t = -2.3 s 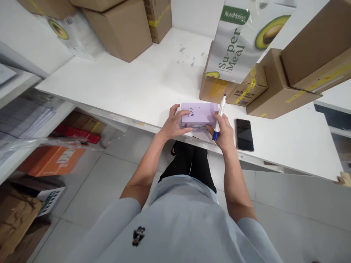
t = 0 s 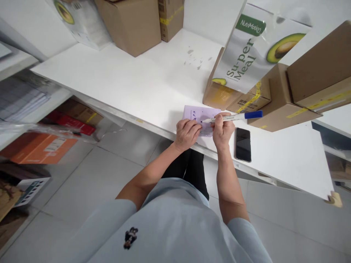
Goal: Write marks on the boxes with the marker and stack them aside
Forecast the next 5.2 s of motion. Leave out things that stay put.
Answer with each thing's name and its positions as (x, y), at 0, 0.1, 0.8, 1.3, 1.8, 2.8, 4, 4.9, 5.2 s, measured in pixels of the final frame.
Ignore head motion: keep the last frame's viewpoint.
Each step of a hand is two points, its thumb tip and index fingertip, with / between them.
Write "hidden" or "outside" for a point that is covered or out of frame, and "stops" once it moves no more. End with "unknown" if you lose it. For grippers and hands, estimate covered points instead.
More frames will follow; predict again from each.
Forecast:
white marker with blue cap: (233, 118) (232, 118) (232, 118) (254, 132) (215, 137) (215, 134) stops
black smartphone: (243, 144) (243, 144) (243, 144) (243, 144) (243, 144) (240, 140) (205, 151) (203, 149) (202, 146)
left hand: (199, 129)/(201, 126) (199, 128)/(201, 126) (199, 128)/(201, 126) (200, 128)/(200, 126) (199, 129)/(202, 126) (210, 153)/(214, 144) (190, 142)/(202, 140) (190, 139)/(202, 140) (189, 138)/(201, 138)
right hand: (219, 115)/(214, 120) (218, 115)/(213, 119) (217, 115)/(213, 120) (245, 122)/(243, 117) (218, 131)/(215, 125) (232, 152)/(251, 144) (211, 152)/(215, 147) (209, 152)/(214, 146) (206, 154)/(213, 142)

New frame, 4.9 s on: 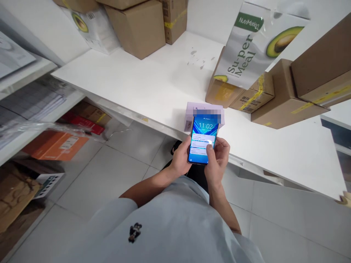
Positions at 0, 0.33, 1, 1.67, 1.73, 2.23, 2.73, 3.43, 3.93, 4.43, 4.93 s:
small purple box: (203, 112) (203, 112) (203, 112) (202, 120) (207, 125) (334, 157) (309, 125) (304, 127) stops
black smartphone: (203, 140) (202, 137) (220, 133) (232, 130) (237, 133) stops
white Super Meal avocado box: (257, 47) (257, 47) (257, 47) (257, 47) (257, 47) (257, 47) (257, 47) (236, 40) (189, 108) (202, 118) (199, 118)
left hand: (192, 133)/(203, 134) (191, 132)/(202, 132) (196, 133)/(186, 110) (189, 130)/(187, 102) (190, 133)/(192, 104) (211, 115)/(207, 105) (205, 107)/(202, 104) (219, 94)/(222, 72) (178, 133)/(179, 125) (174, 114)/(170, 113) (175, 120)/(169, 104)

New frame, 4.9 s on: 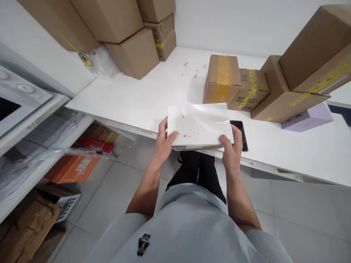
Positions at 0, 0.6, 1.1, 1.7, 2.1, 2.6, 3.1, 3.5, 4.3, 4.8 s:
white Super Meal avocado box: (199, 126) (195, 127) (191, 120) (192, 123) (192, 123) (192, 122) (191, 117) (193, 120) (192, 117) (195, 122)
left hand: (176, 131)/(169, 117) (174, 131)/(165, 116) (167, 136)/(159, 122) (174, 132)/(164, 126) (175, 133)/(169, 118) (178, 128)/(175, 117) unknown
right hand: (222, 136)/(226, 126) (219, 136)/(223, 129) (212, 140)/(219, 126) (211, 134)/(217, 130) (210, 137)/(215, 121) (209, 133)/(210, 119) (206, 140)/(219, 118) (208, 141)/(226, 120) (210, 131)/(211, 118) (213, 139)/(219, 138)

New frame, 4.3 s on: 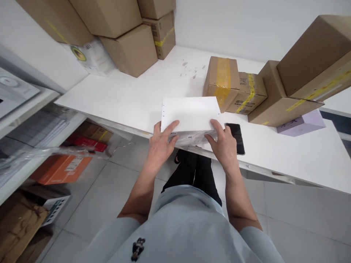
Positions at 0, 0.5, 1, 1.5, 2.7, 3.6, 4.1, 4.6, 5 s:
white marker with blue cap: hidden hidden hidden hidden (251, 134) (237, 140) (240, 140) (219, 146) (217, 147)
white Super Meal avocado box: (191, 120) (194, 125) (194, 130) (194, 129) (190, 127) (190, 127) (190, 127) (191, 124) (191, 123)
left hand: (176, 136)/(176, 121) (174, 143)/(159, 133) (175, 149)/(172, 132) (182, 148)/(181, 133) (206, 146)/(208, 138) (208, 145)/(207, 138) (209, 146)/(208, 138) (210, 142)/(208, 133) (209, 141)/(209, 132)
right hand: (208, 134)/(210, 121) (211, 143)/(218, 141) (209, 150)/(217, 132) (210, 150)/(211, 135) (240, 136)/(247, 129) (233, 135)/(233, 133) (239, 135)/(239, 132) (223, 143)/(216, 133) (225, 143)/(242, 133)

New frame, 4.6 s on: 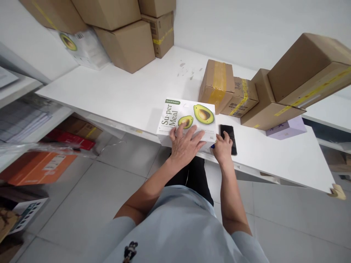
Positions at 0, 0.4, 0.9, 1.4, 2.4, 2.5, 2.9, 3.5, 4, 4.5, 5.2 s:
black smartphone: (228, 138) (226, 137) (232, 136) (209, 139) (202, 142) (202, 142) (203, 140) (203, 140) (204, 139) (203, 141) (200, 141)
left hand: (205, 141)/(204, 133) (204, 141)/(205, 132) (208, 153)/(213, 146) (197, 148)/(199, 136) (185, 147)/(190, 136) (185, 147)/(190, 136) (185, 144)/(189, 135) (189, 143)/(192, 136) (190, 141)/(193, 135) (189, 144)/(192, 137) (186, 140)/(191, 136)
right hand: (217, 144)/(211, 134) (218, 144)/(235, 135) (230, 146)/(245, 139) (199, 160)/(229, 138) (212, 151)/(214, 142) (212, 151)/(214, 141) (212, 150)/(215, 141) (211, 147)/(215, 140) (210, 147)/(215, 140) (208, 149)/(216, 141) (204, 151)/(214, 141)

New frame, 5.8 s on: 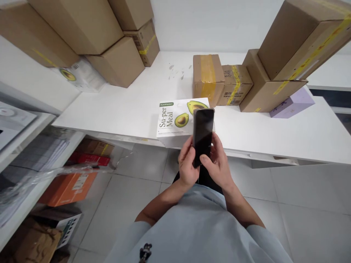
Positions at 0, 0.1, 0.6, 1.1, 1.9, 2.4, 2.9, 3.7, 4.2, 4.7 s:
black smartphone: (203, 137) (213, 141) (237, 131) (229, 129) (232, 132) stops
white Super Meal avocado box: (183, 120) (183, 120) (183, 120) (186, 122) (182, 126) (251, 140) outside (337, 115) (315, 99) (300, 89)
cardboard box with wide yellow tape: (208, 78) (208, 78) (208, 78) (208, 78) (208, 78) (208, 78) (208, 78) (208, 78) (205, 78) (197, 86)
left hand: (192, 146)/(193, 137) (203, 153)/(207, 142) (157, 138)/(146, 130) (158, 132)/(160, 130) (149, 143)/(156, 129) (191, 142)/(197, 124) (188, 134)/(187, 129) (187, 130)/(184, 125) (202, 74)/(193, 71) (189, 93)/(180, 82)
right hand: (198, 156)/(209, 131) (202, 160)/(213, 134) (226, 141)/(247, 130) (224, 135)/(235, 128) (221, 149)/(215, 123) (279, 177)/(270, 148) (321, 159)/outside unknown

